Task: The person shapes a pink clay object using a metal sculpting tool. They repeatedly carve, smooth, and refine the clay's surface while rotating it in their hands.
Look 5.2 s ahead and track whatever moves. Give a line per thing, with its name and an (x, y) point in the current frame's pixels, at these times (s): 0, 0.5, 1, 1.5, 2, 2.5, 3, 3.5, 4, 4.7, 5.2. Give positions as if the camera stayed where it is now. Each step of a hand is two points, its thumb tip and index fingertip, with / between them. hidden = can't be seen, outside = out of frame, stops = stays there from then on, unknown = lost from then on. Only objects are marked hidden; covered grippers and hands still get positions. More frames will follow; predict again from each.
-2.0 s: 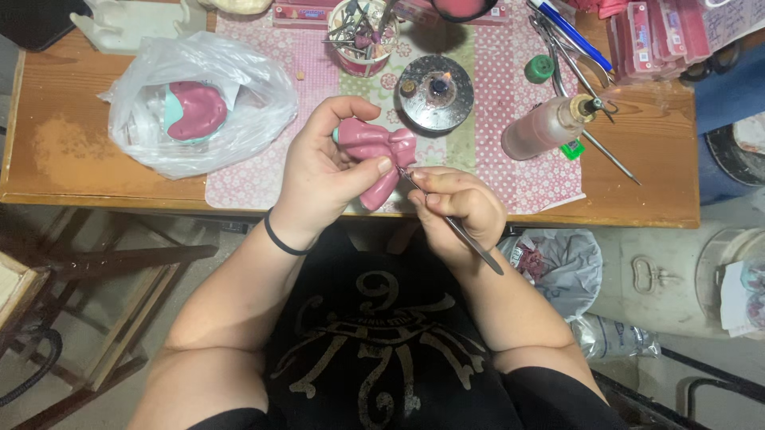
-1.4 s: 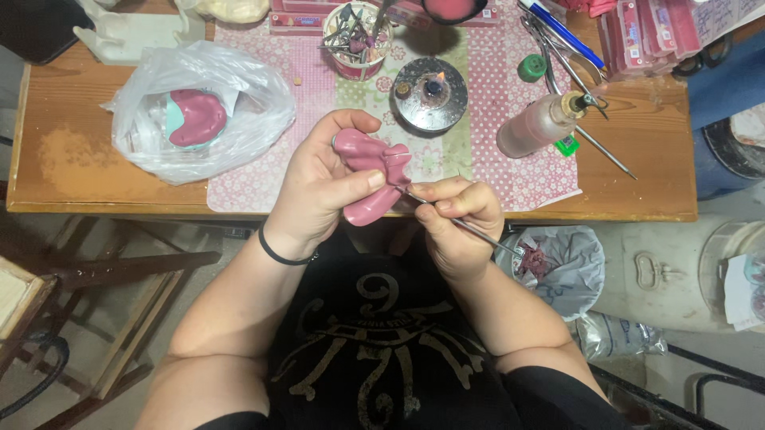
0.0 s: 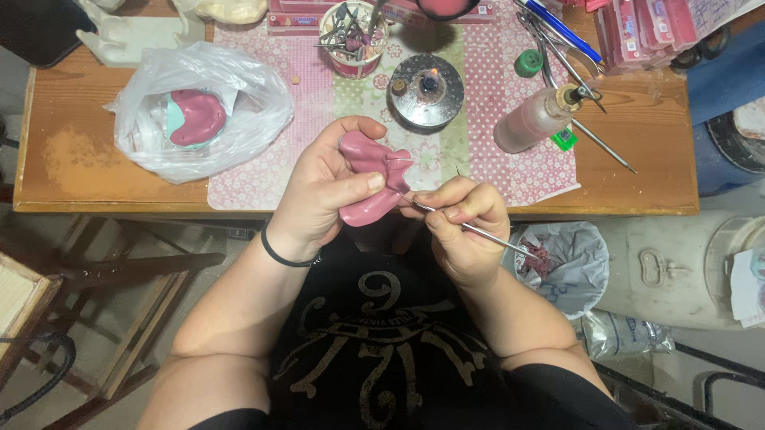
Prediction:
pink wax-covered teal dental cast: (375, 176) (374, 171) (388, 192) (402, 165) (399, 152) (380, 123) (378, 120) (382, 121) (381, 120) (380, 119) (384, 126)
metal scalpel: (469, 227) (499, 213) (466, 199) (471, 206) (471, 212) (554, 158) (462, 211) (448, 218) (454, 214) (534, 177) (612, 220)
plastic torch bottle with brass nozzle: (535, 119) (535, 119) (535, 119) (535, 119) (535, 119) (541, 119) (439, 171) (419, 178) (428, 171) (519, 134) (519, 127)
left hand: (389, 181)/(381, 132) (383, 180)/(361, 121) (374, 198)/(402, 144) (399, 160)/(391, 107) (418, 177)/(384, 105) (400, 150)/(349, 68) (394, 142)/(359, 77) (396, 139)/(366, 80) (395, 136)/(365, 76) (394, 141)/(369, 69) (408, 162)/(380, 80)
right hand: (432, 216)/(455, 221) (458, 185)/(480, 191) (409, 193)/(444, 175) (418, 176)/(466, 176) (428, 180)/(469, 181) (517, 134)/(572, 145) (416, 197)/(475, 186) (397, 203)/(457, 201) (408, 193)/(464, 196) (490, 148)/(552, 154) (618, 233)/(631, 177)

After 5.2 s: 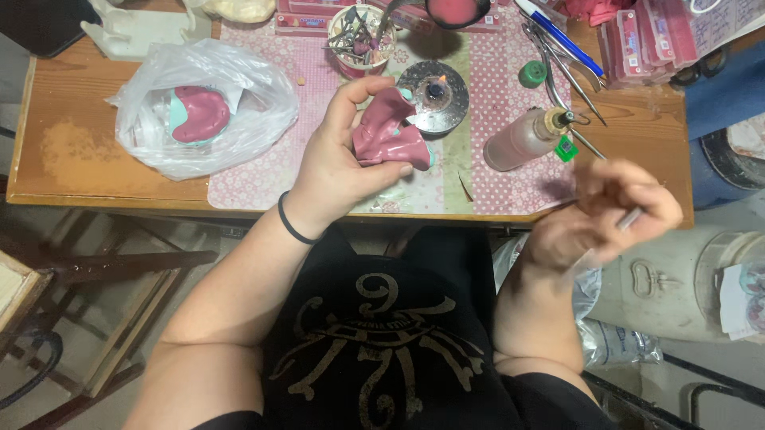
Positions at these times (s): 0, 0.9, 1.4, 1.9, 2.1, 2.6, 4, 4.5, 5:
pink wax-covered teal dental cast: (388, 133) (395, 150) (394, 156) (398, 159) (397, 161) (399, 165) (398, 145) (395, 128) (397, 120)
metal scalpel: (612, 234) (457, 213) (453, 213) (468, 207) (476, 204) (494, 205) (617, 200) (530, 185) (469, 205)
plastic torch bottle with brass nozzle: (526, 139) (526, 139) (526, 139) (526, 139) (526, 139) (526, 139) (526, 139) (509, 154) (436, 179)
left hand: (411, 169)/(387, 87) (414, 186)/(414, 115) (411, 186)/(414, 121) (416, 195)/(415, 127) (414, 196)/(416, 131) (413, 198)/(418, 139) (382, 132)/(387, 109) (385, 141)/(370, 112) (385, 150)/(368, 120)
right hand: (619, 247)/(632, 192) (416, 196)/(439, 199) (413, 195)/(437, 204) (424, 191)/(448, 201) (430, 192)/(451, 198) (446, 196)/(470, 200) (595, 155)/(625, 184) (481, 167)/(542, 168) (420, 201)/(477, 190)

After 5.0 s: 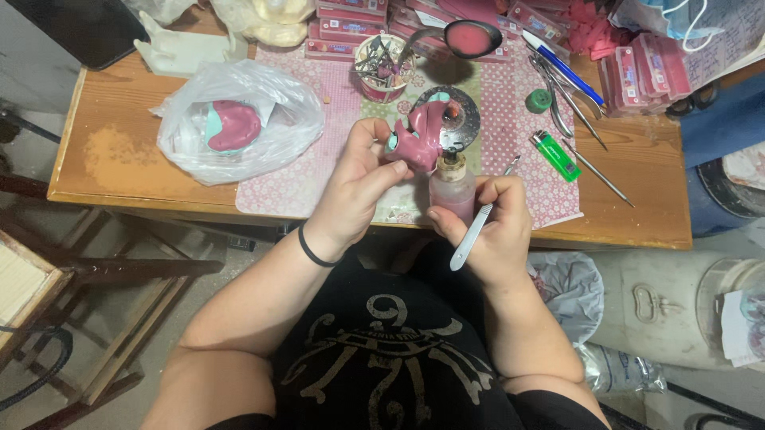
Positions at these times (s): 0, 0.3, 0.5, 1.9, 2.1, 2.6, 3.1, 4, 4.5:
pink wax-covered teal dental cast: (417, 136) (418, 135) (416, 137) (421, 153) stops
metal scalpel: (482, 217) (474, 224) (469, 223) (568, 175) (593, 189) (475, 189) (470, 193) (466, 186) (469, 194)
plastic torch bottle with brass nozzle: (452, 191) (439, 193) (435, 191) (546, 146) stops
left hand: (405, 163)/(390, 135) (405, 169)/(388, 138) (403, 171)/(387, 141) (400, 157)/(388, 139) (400, 155)/(394, 132) (397, 149)/(395, 130) (398, 153)/(398, 128) stops
right hand: (435, 212)/(489, 203) (419, 220)/(478, 208) (416, 217)/(474, 210) (524, 151)/(579, 163) (548, 158)/(608, 166) (446, 187)/(459, 156) (423, 167)/(444, 173) (428, 166)/(443, 173) (431, 169)/(446, 179)

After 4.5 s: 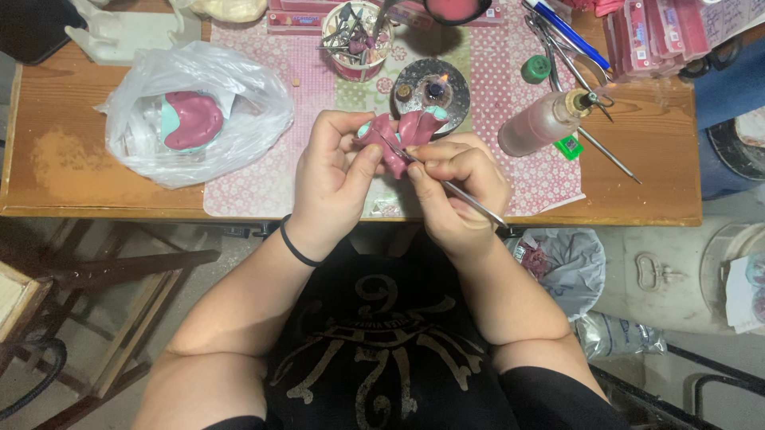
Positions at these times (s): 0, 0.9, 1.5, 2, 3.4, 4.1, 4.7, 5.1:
pink wax-covered teal dental cast: (399, 140) (401, 140) (405, 144) (402, 177) (367, 187) (388, 179) (398, 170) (403, 169)
metal scalpel: (454, 189) (460, 198) (471, 193) (520, 201) (449, 202) (464, 187) (462, 175) (453, 180)
left hand: (373, 147)/(366, 118) (373, 149)/(367, 120) (377, 150)/(377, 121) (386, 155)/(397, 130) (378, 162)/(392, 167) (398, 159)/(417, 141) (390, 160)/(406, 134) (399, 168)/(417, 138)
right hand: (410, 162)/(428, 173) (420, 178)/(435, 187) (428, 179)/(445, 186) (459, 186)/(464, 183) (412, 187)/(426, 196) (424, 166)/(440, 158) (420, 159)/(453, 167) (400, 183)/(444, 172)

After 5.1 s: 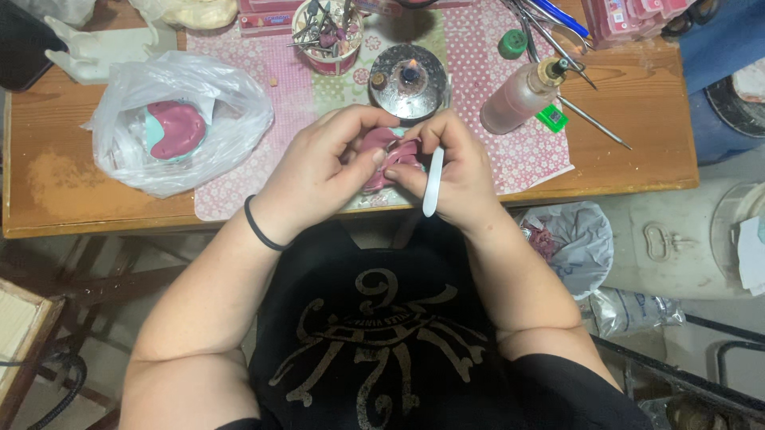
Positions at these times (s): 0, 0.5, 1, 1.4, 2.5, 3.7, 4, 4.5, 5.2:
pink wax-covered teal dental cast: (385, 156) (378, 173) (364, 163) (394, 175) (405, 176) (383, 175) (379, 161) (363, 144) (368, 116)
metal scalpel: (436, 162) (466, 156) (480, 191) (473, 177) (487, 177) (459, 193) (466, 186) (556, 131) (488, 171)
plastic torch bottle with brass nozzle: (520, 98) (520, 98) (520, 98) (520, 98) (520, 98) (520, 98) (520, 98) (518, 99) (438, 150)
pink wax offcut: hidden (425, 148) (442, 124) (441, 132) stops
left hand: (380, 155)/(394, 124) (362, 180)/(390, 131) (358, 171)/(343, 140) (378, 183)/(363, 135) (377, 203)/(389, 153) (405, 197)/(368, 120) (399, 178)/(376, 119) (390, 155)/(358, 135) (382, 127)/(349, 110)
right hand: (384, 171)/(427, 155) (415, 145)/(457, 146) (437, 153)/(467, 183) (416, 171)/(464, 171) (440, 162)/(480, 167) (417, 175)/(456, 185) (420, 173)/(453, 180) (497, 123)/(556, 119) (425, 168)/(476, 172)

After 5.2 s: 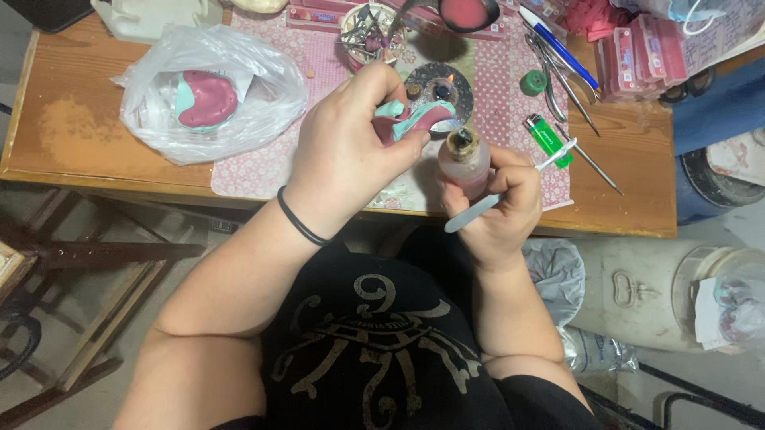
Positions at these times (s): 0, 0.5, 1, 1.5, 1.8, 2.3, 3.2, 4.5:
pink wax-covered teal dental cast: (410, 121) (407, 119) (399, 127) (385, 132) (381, 125) (388, 130) (387, 133) (392, 155)
metal scalpel: (507, 191) (511, 192) (569, 160) (509, 198) (462, 195) (441, 190) (453, 192) (479, 204)
plastic torch bottle with brass nozzle: (464, 165) (465, 167) (534, 132) stops
left hand: (420, 133)/(395, 112) (422, 133)/(393, 111) (429, 135)/(389, 116) (413, 140)/(406, 122) (407, 143)/(404, 116) (402, 135)/(400, 117) (405, 145)/(401, 121) (422, 149)/(415, 131)
right hand: (446, 179)/(496, 190) (453, 184)/(497, 196) (515, 147)/(567, 156) (506, 203)/(501, 150) (424, 166)/(428, 157) (408, 156)/(420, 167) (417, 161)/(431, 173) (450, 178)/(468, 189)

